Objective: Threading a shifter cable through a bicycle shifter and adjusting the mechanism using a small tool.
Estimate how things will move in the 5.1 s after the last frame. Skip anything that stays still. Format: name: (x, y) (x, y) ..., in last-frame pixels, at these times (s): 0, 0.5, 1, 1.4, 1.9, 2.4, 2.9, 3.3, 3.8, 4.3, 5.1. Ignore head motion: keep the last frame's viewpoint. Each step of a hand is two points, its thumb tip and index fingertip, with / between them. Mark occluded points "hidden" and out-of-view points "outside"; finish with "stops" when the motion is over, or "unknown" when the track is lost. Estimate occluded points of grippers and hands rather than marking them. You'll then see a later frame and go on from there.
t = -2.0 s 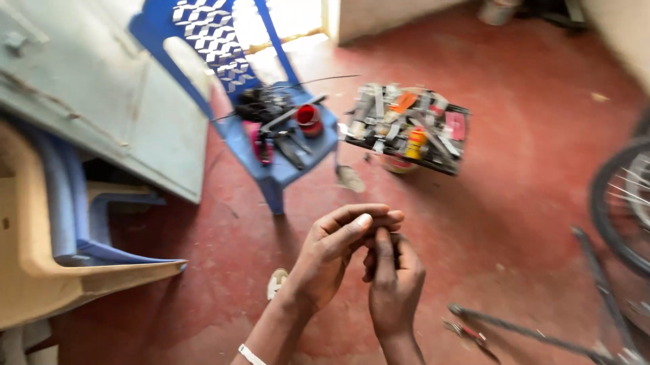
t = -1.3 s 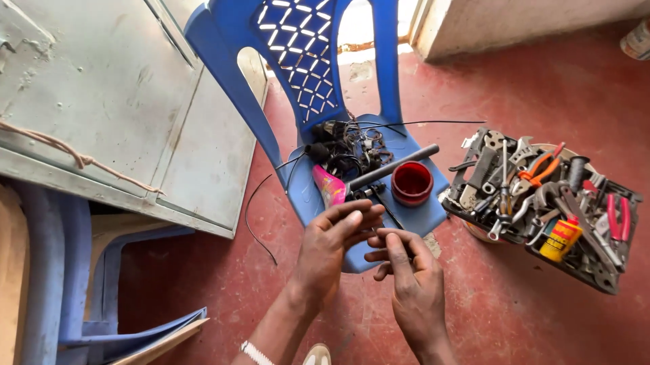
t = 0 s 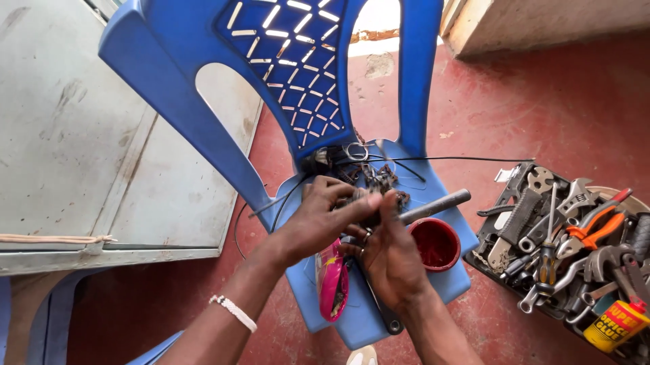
black and silver twist shifter with coiled cable: (357, 215) (363, 239) (381, 264) outside hidden hidden hidden hidden hidden hidden hidden
black and silver twist shifter with cable: (321, 160) (325, 157) (338, 190) outside hidden hidden hidden hidden hidden hidden hidden
left hand: (378, 200)/(367, 200) (318, 180)/(327, 146) (361, 218)/(330, 173) outside unknown
right hand: (394, 196)/(352, 197) (375, 202)/(352, 209) (387, 222)/(376, 214) outside unknown

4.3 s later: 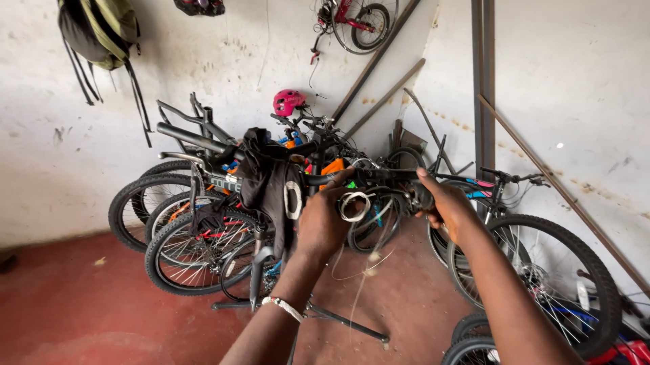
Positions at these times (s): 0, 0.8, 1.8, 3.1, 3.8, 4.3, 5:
black and silver twist shifter with coiled cable: (418, 198) (387, 196) stops
black and silver twist shifter with cable: (338, 210) (327, 245) (281, 329) (240, 343) (234, 359) (240, 351) (243, 346)
left hand: (362, 204)/(365, 191) (333, 209)/(331, 208) (260, 290)/(271, 277) (240, 295)/(246, 284) (244, 310)/(251, 295) (243, 296)/(248, 283) (229, 299)/(229, 271)
right hand: (416, 168)/(419, 199) (414, 175)/(401, 198) (294, 293)/(279, 314) (238, 299)/(247, 282) (261, 273)/(250, 281) (249, 300)/(247, 266) (237, 288)/(262, 266)

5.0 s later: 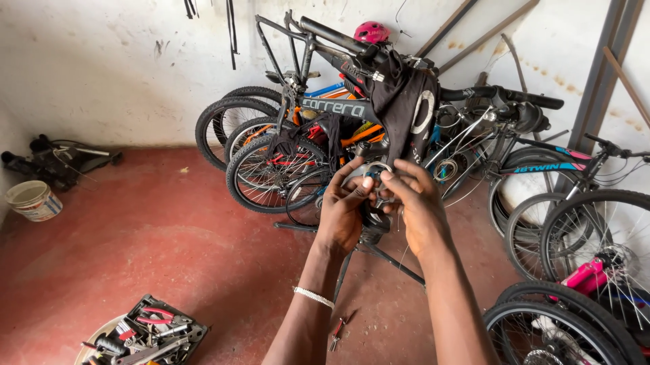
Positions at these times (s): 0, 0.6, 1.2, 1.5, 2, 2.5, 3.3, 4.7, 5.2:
black and silver twist shifter with cable: (374, 224) (364, 229) (364, 233) (358, 231) (358, 232) (362, 231) (373, 216) (358, 231) (361, 225)
left hand: (369, 182)/(363, 162) (357, 176)/(359, 170) (363, 180)/(373, 185) (352, 175)/(363, 178) (371, 181)/(377, 187) (373, 181)/(377, 185) (352, 182)/(322, 193) (363, 188)/(370, 187) (364, 184)/(372, 186)
right hand: (382, 171)/(393, 163) (361, 186)/(361, 193) (375, 178)/(376, 180) (426, 153)/(403, 160) (370, 175)/(374, 170) (376, 178)/(378, 174) (387, 178)/(391, 170) (405, 163)/(401, 171) (378, 177)/(382, 194)

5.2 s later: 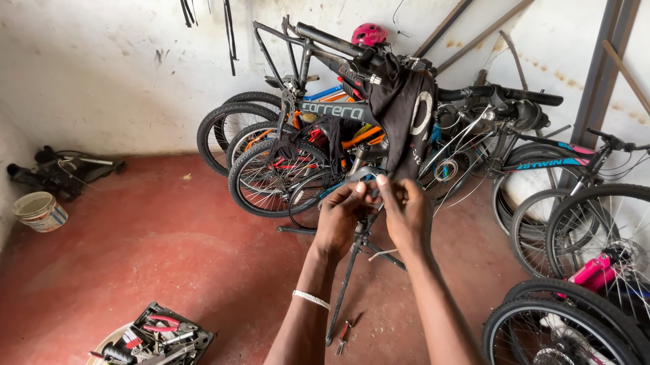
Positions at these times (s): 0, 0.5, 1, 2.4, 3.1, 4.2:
black and silver twist shifter with cable: (363, 227) (352, 246) (357, 262) hidden (357, 254) (372, 278)
left hand: (364, 186)/(373, 188) (366, 197)/(369, 207) (368, 201)/(372, 188) (351, 186)/(360, 179) (375, 204)/(372, 184) (373, 213)/(375, 199)
right hand: (378, 179)/(383, 195) (399, 181)/(408, 192) (370, 208)/(376, 218) (379, 209)/(392, 199) (397, 199)/(391, 203) (389, 192)/(385, 196)

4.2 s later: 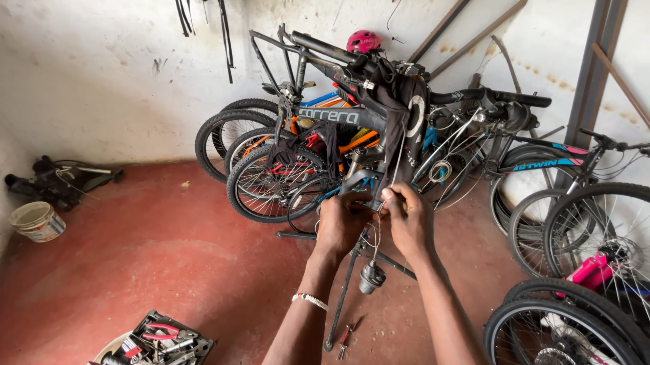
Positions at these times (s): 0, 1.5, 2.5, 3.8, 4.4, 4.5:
black and silver twist shifter with cable: (372, 277) (363, 247) (365, 235) hidden (295, 296) (300, 295)
left hand: (371, 213)/(373, 199) (339, 194)/(334, 185) (335, 186)/(347, 190) (333, 200)/(332, 198) (303, 212)/(299, 206) (309, 202)/(306, 193)
right hand: (387, 192)/(383, 196) (367, 199)/(359, 187) (362, 186)/(364, 186) (375, 181)/(365, 195) (386, 200)/(381, 213) (364, 228)/(369, 223)

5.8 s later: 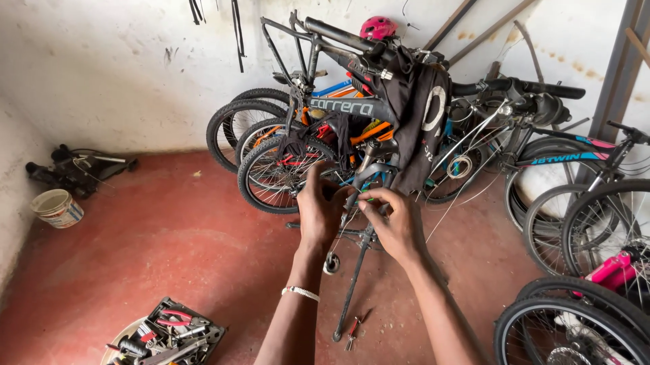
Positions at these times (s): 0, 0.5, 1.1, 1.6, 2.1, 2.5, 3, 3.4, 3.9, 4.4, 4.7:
black and silver twist shifter with cable: (331, 264) (348, 275) (352, 264) (339, 265) (361, 306) (354, 289) (346, 268) (334, 316) (323, 288) (355, 282) (355, 318)
left hand: (351, 187)/(333, 165) (356, 195)/(358, 188) (362, 195)/(369, 191) (369, 190)/(374, 188) (369, 189)/(374, 189) (353, 183)/(357, 184) (352, 201)/(357, 199) (358, 194)/(362, 190) (354, 174)/(355, 176) (371, 178)/(368, 177) (362, 182)/(359, 185)
right hand: (358, 202)/(357, 194) (386, 195)/(389, 193) (391, 192)/(395, 194) (372, 194)/(374, 195) (370, 223)/(374, 229) (392, 203)/(390, 203) (400, 182)/(396, 177) (389, 190)/(389, 187) (384, 195)/(398, 182) (388, 189)/(385, 183) (374, 205)/(376, 194)

